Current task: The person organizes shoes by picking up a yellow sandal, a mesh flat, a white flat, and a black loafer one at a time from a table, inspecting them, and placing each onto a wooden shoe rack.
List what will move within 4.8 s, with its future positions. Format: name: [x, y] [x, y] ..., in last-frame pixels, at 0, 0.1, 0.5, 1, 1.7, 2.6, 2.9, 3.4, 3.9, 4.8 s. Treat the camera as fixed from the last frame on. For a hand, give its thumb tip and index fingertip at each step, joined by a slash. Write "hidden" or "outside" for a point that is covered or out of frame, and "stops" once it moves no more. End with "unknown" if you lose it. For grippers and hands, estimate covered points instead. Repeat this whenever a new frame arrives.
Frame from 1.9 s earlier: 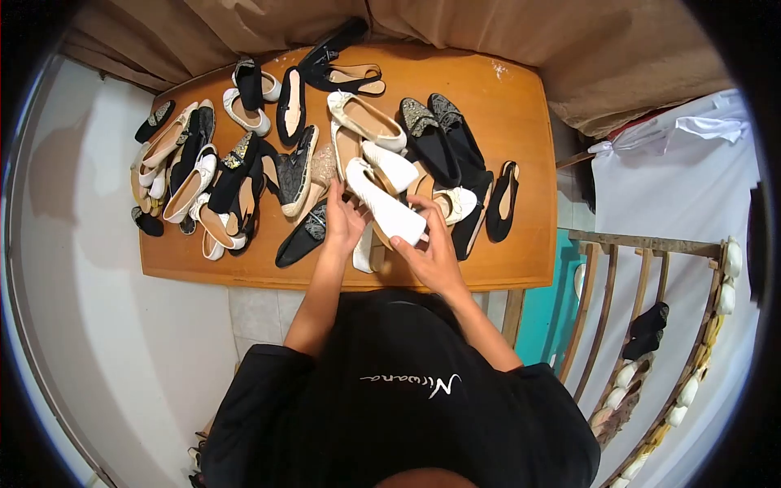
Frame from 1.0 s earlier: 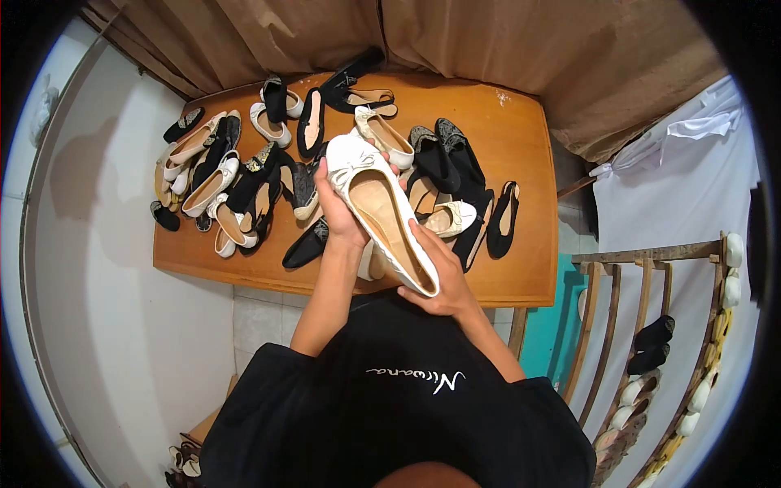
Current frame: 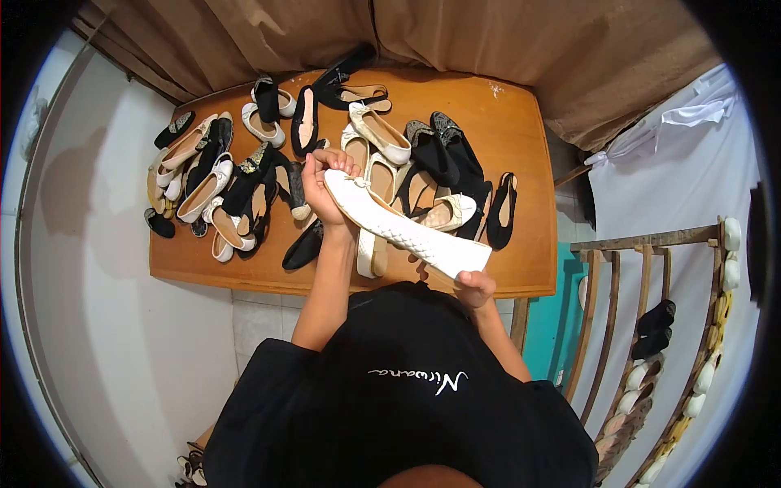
white quilted ballet flat with bow: [405, 229] [407, 230] [405, 226] [408, 241] [599, 355] [670, 358] [687, 325] [687, 307] [688, 310] [684, 327]
left hand: [304, 154]/[331, 171] [308, 155]/[333, 174] [308, 149]/[332, 166] [323, 147]/[349, 171] [563, 253]/[569, 230] [625, 334]/[639, 308] [658, 295]/[668, 286] [664, 285]/[669, 279] [661, 290]/[666, 286] [660, 305]/[664, 298]
right hand: [461, 278]/[431, 244] [468, 272]/[432, 241] [465, 269]/[423, 238] [446, 293]/[424, 262] [519, 378]/[563, 335] [602, 348]/[641, 342] [636, 316]/[660, 310] [643, 296]/[663, 297] [643, 308]/[663, 305] [640, 318]/[664, 318]

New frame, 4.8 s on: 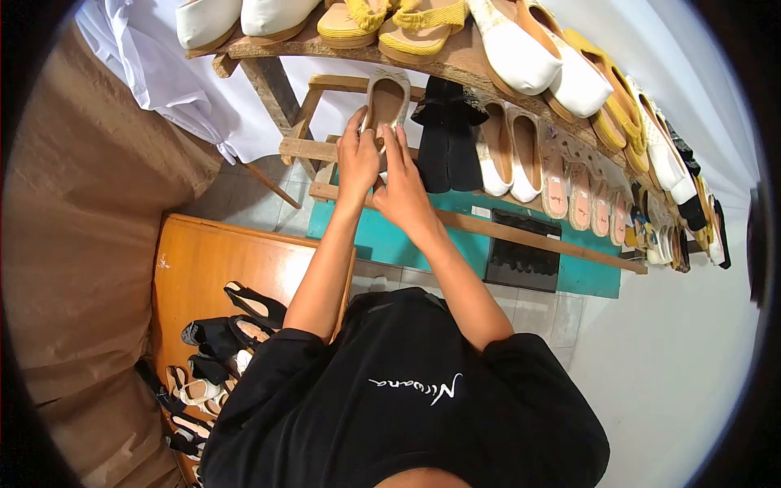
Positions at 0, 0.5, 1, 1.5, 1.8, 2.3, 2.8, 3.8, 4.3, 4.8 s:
white quilted ballet flat with bow: [387, 112] [403, 123] [403, 123] [403, 123] [403, 123] [373, 125] [363, 121] stops
black flat with studded toe: [434, 138] [434, 138] [430, 133] [413, 125] stops
black flat with studded toe: [465, 140] [465, 140] [461, 138] [450, 129] stops
left hand: [367, 129]/[365, 109] [387, 172]/[376, 154] [438, 175]/[419, 168] [422, 177]/[417, 160] [412, 163]/[381, 140] [373, 153]/[361, 141] [379, 237]/[358, 214] [263, 476]/[259, 466] [242, 455]/[242, 448] [243, 431]/[236, 423]
right hand: [376, 178]/[387, 126] [441, 187]/[448, 151] [455, 184]/[479, 154] [443, 188]/[453, 158] [443, 194]/[450, 159] [433, 205]/[439, 176] [406, 252]/[403, 225] [267, 452]/[251, 450] [253, 451]/[242, 445] [256, 443]/[236, 433]

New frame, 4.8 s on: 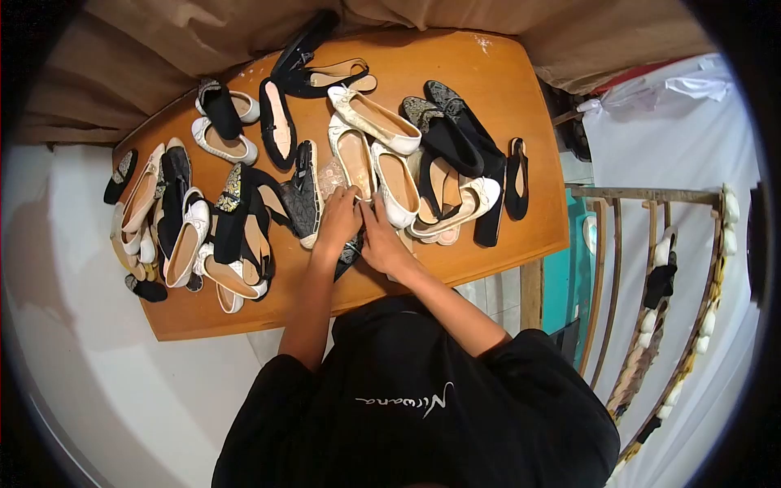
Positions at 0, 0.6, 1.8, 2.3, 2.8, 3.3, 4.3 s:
white quilted ballet flat with bow: [353, 159] [388, 207] [525, 294] [566, 304] [628, 279] [652, 252] [669, 221]
left hand: [355, 204]/[359, 190] [362, 261]/[346, 243] [513, 296]/[528, 307] [556, 288]/[562, 310] [626, 286]/[626, 271] [648, 244]/[652, 234] [669, 216]/[668, 206]
right hand: [369, 236]/[364, 201] [418, 197]/[403, 179] [588, 271]/[568, 254] [622, 298]/[622, 276] [604, 329]/[636, 314] [636, 289]/[652, 278] [658, 232]/[662, 227]

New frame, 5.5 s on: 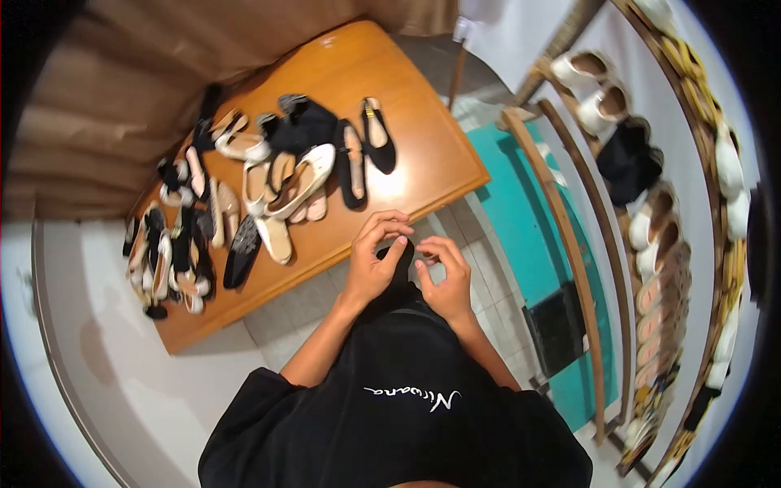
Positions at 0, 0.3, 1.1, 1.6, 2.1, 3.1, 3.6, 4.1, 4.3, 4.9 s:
black loafer with silver patterned toe: [309, 115] [309, 115] [309, 115] [309, 115] [309, 115] [326, 67] [239, 185] [187, 275] [178, 286] [184, 297]
left hand: [405, 238]/[408, 231] [307, 278]/[311, 273] [206, 303]/[209, 301] [222, 236]/[221, 233] [319, 141]/[315, 123] [318, 143]/[311, 130] [188, 176]/[214, 156] [149, 265]/[153, 254] [137, 282]/[142, 272] [144, 280]/[148, 269]
right hand: [421, 261]/[421, 248] [345, 269]/[339, 261] [262, 301]/[261, 295] [283, 223]/[281, 218] [336, 111]/[328, 109] [343, 82]/[336, 68] [262, 200]/[244, 176] [185, 299]/[177, 280] [179, 301]/[173, 289] [176, 326]/[180, 298]

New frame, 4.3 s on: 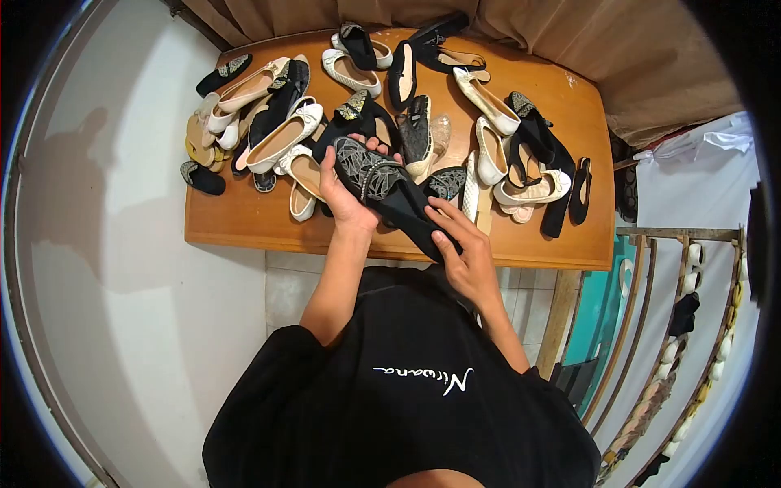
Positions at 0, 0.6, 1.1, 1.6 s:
black loafer with silver patterned toe: [393, 196] [390, 217] [469, 267] [536, 409]
left hand: [333, 144]/[357, 139] [340, 149]/[370, 142] [479, 197]/[492, 201] [538, 428]/[562, 388]
right hand: [437, 233]/[431, 209] [405, 263]/[420, 224] [492, 323]/[504, 291] [517, 439]/[534, 430]

